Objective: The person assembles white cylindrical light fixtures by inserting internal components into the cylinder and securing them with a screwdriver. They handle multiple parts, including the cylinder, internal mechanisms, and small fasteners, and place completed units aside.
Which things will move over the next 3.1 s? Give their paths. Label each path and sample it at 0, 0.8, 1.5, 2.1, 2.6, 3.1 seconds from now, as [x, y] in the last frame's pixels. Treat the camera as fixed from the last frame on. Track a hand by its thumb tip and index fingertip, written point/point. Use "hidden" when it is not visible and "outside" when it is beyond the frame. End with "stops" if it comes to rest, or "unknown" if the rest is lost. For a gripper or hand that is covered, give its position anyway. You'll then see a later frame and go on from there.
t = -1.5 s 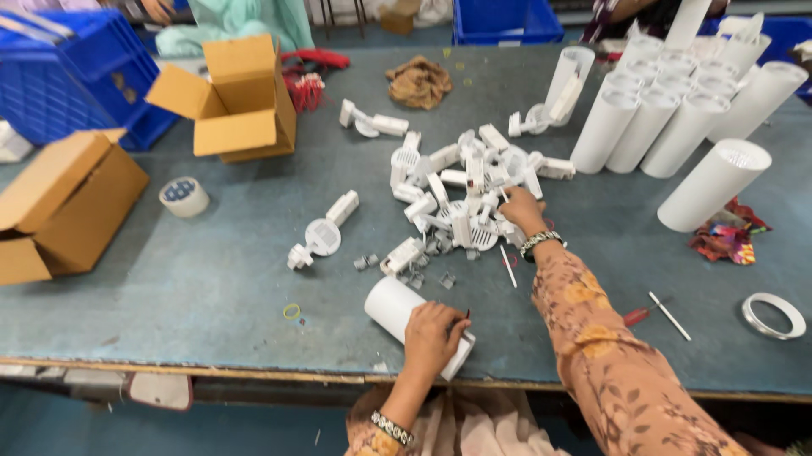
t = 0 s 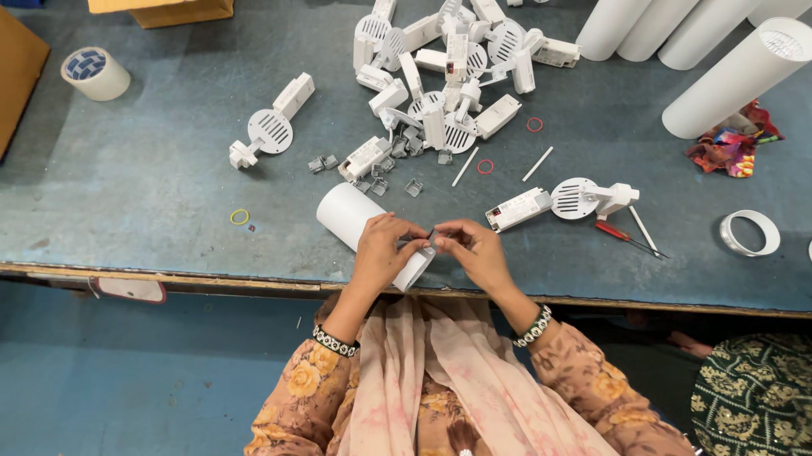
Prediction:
white driver assembly with slotted disc: [565, 201] [565, 201] [565, 201] [567, 194] [512, 212] [527, 240]
right hand: [439, 242]/[437, 228] [439, 232]/[437, 227] [442, 233]/[442, 230] [495, 227]/[497, 192] [466, 244]/[458, 217] [488, 260]/[484, 230]

